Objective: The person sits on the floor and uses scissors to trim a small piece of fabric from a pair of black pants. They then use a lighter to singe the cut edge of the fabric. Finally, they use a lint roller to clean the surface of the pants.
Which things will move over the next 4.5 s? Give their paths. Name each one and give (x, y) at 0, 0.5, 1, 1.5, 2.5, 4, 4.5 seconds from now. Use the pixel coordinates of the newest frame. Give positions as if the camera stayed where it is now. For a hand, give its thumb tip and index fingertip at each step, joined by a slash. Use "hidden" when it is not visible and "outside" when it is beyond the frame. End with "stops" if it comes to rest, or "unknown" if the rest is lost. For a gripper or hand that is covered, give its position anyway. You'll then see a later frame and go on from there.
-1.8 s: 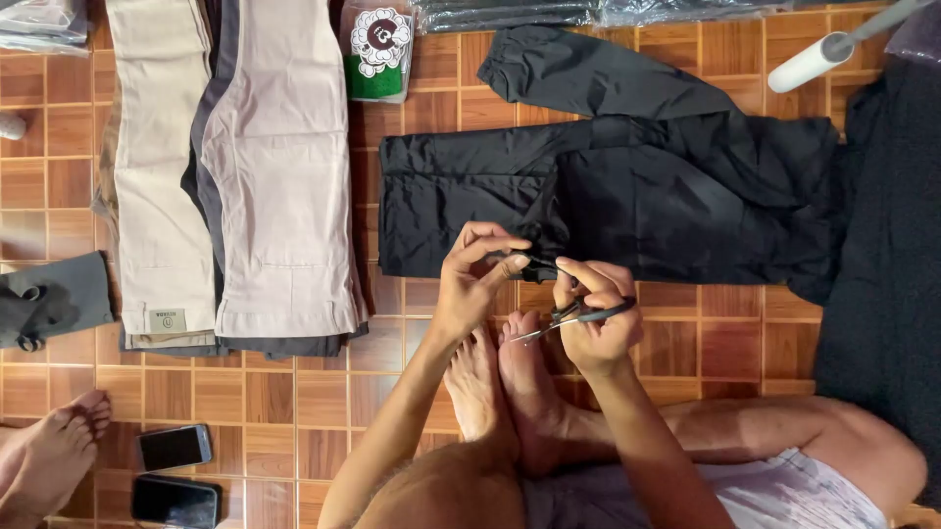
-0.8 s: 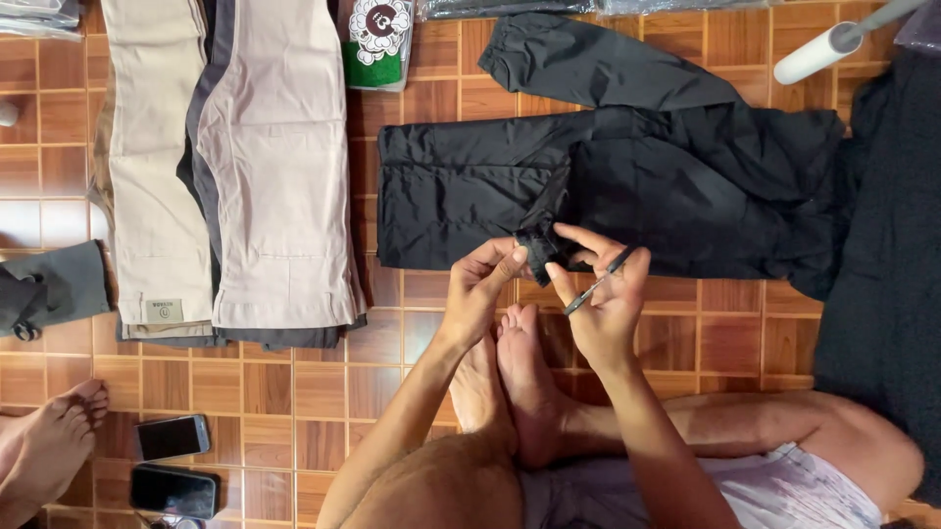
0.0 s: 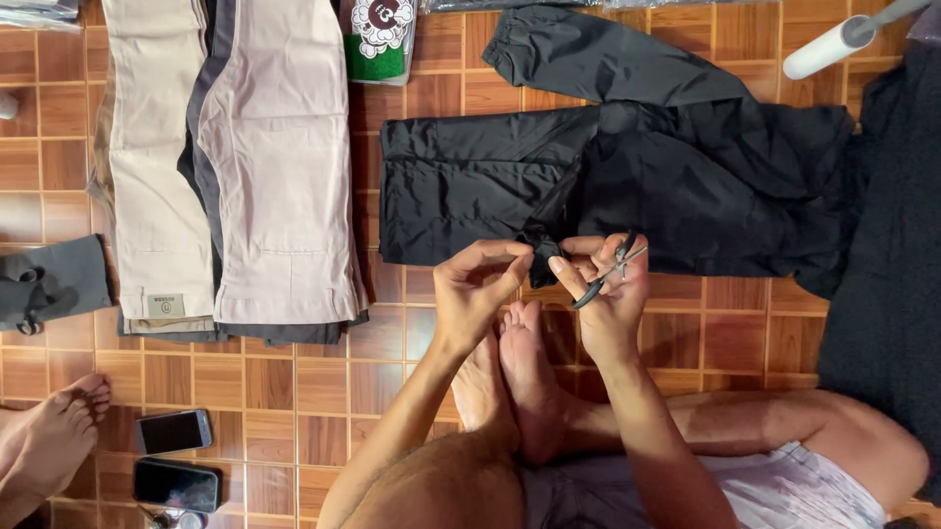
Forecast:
black-handled scissors: (613, 267) (611, 270) (608, 272) (604, 273) (550, 315) (576, 293) (641, 297)
left hand: (537, 261)/(530, 251) (544, 266)/(535, 250) (540, 257)/(538, 250) (536, 258)/(533, 255) (524, 254)/(521, 248) (514, 247)/(515, 246) (583, 328)/(583, 319)
right hand: (552, 258)/(603, 254) (549, 258)/(604, 255) (541, 262)/(597, 257) (538, 265)/(592, 258) (523, 332)/(551, 352) (548, 308)/(569, 325) (615, 301)/(633, 297)

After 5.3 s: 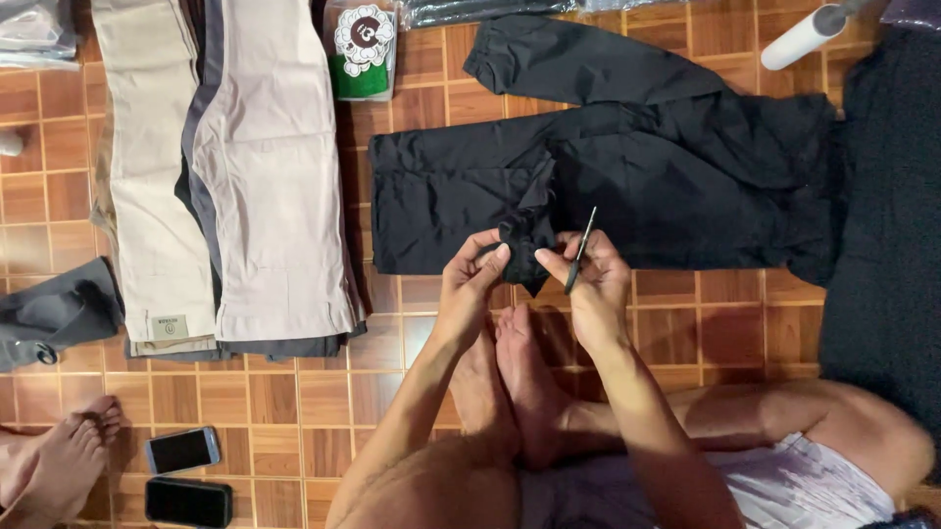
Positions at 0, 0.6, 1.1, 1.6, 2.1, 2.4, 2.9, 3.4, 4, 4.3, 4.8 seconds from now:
black-handled scissors: (581, 251) (584, 251) (574, 264) (614, 265) (633, 266) (623, 253) (624, 258) (617, 259) (612, 257) (607, 271) (608, 272)
left hand: (505, 251)/(507, 234) (512, 261)/(507, 245) (498, 249)/(508, 249) (519, 292)/(526, 258) (542, 318)/(566, 281) (541, 323)/(562, 288) (537, 279)/(542, 273) (534, 273)/(536, 272) (537, 279)/(532, 273) (548, 275)/(539, 271) (552, 278)/(540, 272)
right hand: (540, 252)/(568, 256) (531, 256)/(563, 260) (531, 261)/(562, 266) (570, 251)/(597, 267) (582, 257)/(607, 272) (570, 255)/(598, 259) (565, 260)/(593, 261) (556, 258)/(581, 259) (553, 261)/(578, 258) (556, 268)/(582, 272) (559, 272)/(584, 277)

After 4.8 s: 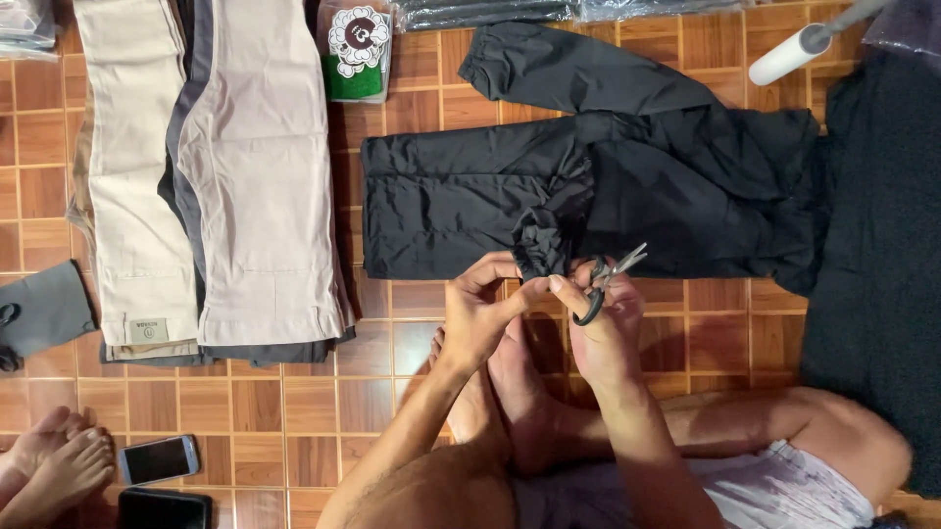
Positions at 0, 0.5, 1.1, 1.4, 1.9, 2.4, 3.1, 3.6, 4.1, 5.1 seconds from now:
black-handled scissors: (604, 279) (619, 278) (617, 285) (608, 287) (606, 284) (605, 283) (598, 287) (594, 289) (596, 286) (542, 321)
left hand: (549, 285)/(538, 278) (532, 283)/(530, 273) (544, 281)/(538, 273) (540, 274)/(537, 274) (530, 275)/(529, 273) (539, 277)/(533, 267) (526, 274)/(527, 268) (532, 275)/(530, 265) (527, 274)/(527, 270) (521, 271)/(522, 269)
right hand: (556, 278)/(581, 283) (555, 272)/(583, 282) (557, 279)/(587, 285) (557, 277)/(586, 288) (556, 275)/(585, 287) (554, 273)/(584, 283) (546, 275)/(575, 287) (544, 278)/(571, 288) (544, 277)/(571, 288) (515, 335)/(533, 356)

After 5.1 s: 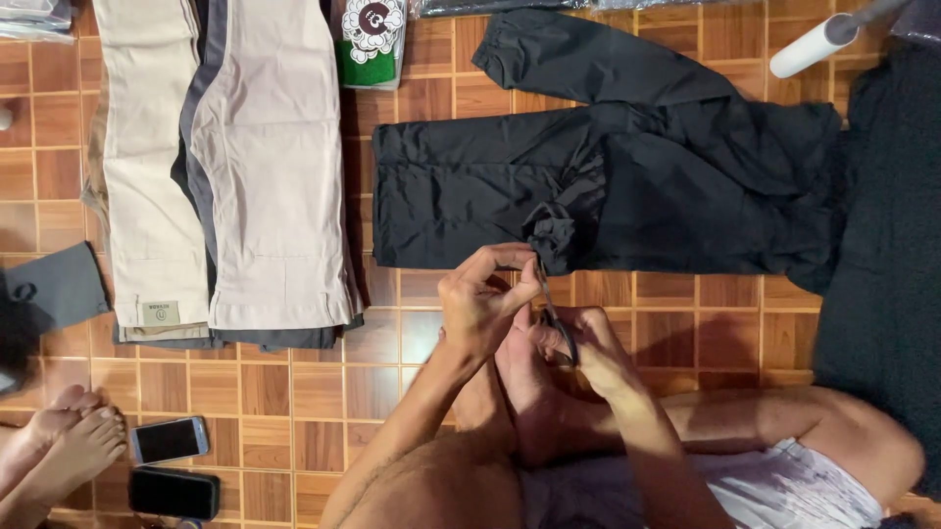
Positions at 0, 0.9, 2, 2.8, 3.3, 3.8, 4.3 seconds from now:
black-handled scissors: (551, 312) (552, 307) (559, 320) (614, 289) (625, 272) (613, 283) (597, 289)
left hand: (532, 260)/(534, 258) (530, 261)/(532, 257) (536, 260)/(519, 256) (549, 269)/(516, 272) (540, 267)/(539, 249) (547, 276)/(550, 260) (542, 271)/(543, 257)
right hand: (524, 324)/(541, 347) (524, 319)/(547, 352) (537, 349)/(560, 364) (564, 280)/(591, 295) (563, 267)/(596, 283) (554, 273)/(588, 288) (550, 280)/(580, 294)

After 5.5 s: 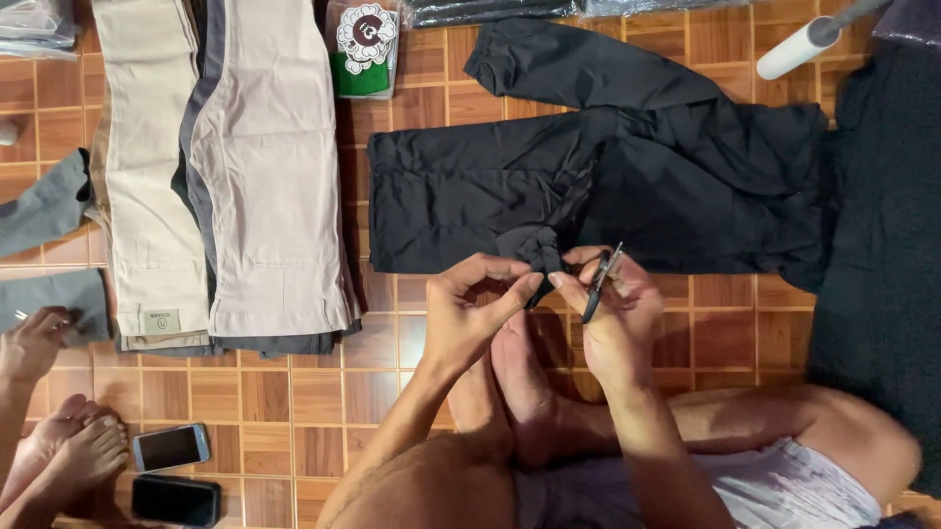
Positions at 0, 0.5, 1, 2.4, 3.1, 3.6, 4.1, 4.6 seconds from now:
black-handled scissors: (600, 281) (584, 287) (608, 278) (601, 280) (602, 277) (626, 266) (634, 266) (606, 283)
left hand: (539, 281)/(530, 271) (528, 277)/(525, 270) (529, 269)/(523, 256) (536, 271)/(531, 263) (524, 265)/(522, 262) (510, 258)/(516, 255) (541, 329)/(526, 346) (523, 284)/(523, 272)
right hand: (546, 274)/(578, 285) (533, 282)/(564, 289) (546, 275)/(578, 286) (539, 272)/(567, 284) (539, 271)/(566, 281) (566, 261)/(587, 272) (572, 267)/(597, 278) (547, 289)/(578, 292)

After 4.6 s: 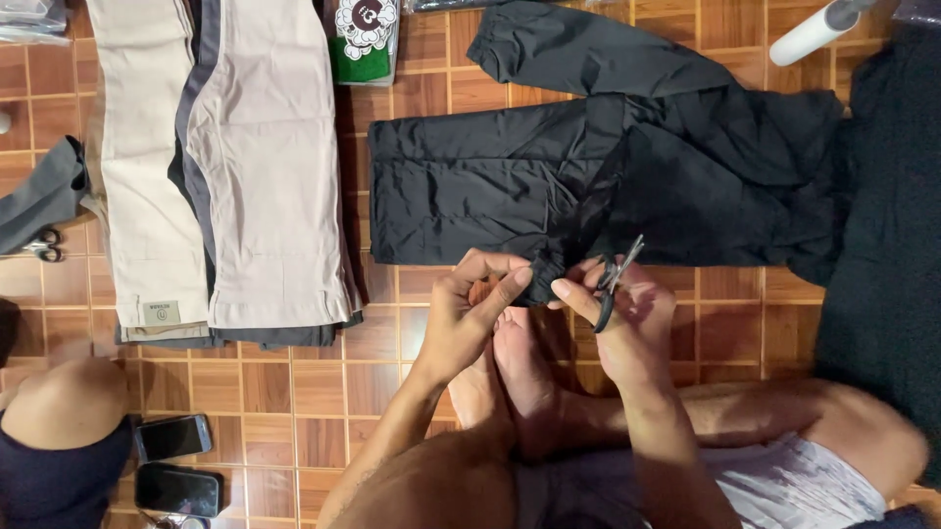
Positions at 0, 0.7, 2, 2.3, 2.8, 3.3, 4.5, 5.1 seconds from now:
black-handled scissors: (615, 278) (603, 279) (610, 302) (617, 297) (614, 292) (613, 301) (638, 289) (659, 322)
left hand: (529, 278)/(529, 266) (528, 280)/(535, 274) (532, 290)/(537, 281) (537, 289)/(532, 272) (539, 280)/(532, 266) (548, 281)/(549, 260) (543, 280)/(544, 271) (533, 277)/(529, 258)
right hand: (554, 284)/(586, 286) (555, 296)/(578, 289) (556, 286)/(586, 303) (562, 279)/(590, 291) (558, 276)/(590, 292) (556, 291)/(591, 299) (587, 291)/(611, 302) (670, 339)/(682, 340)

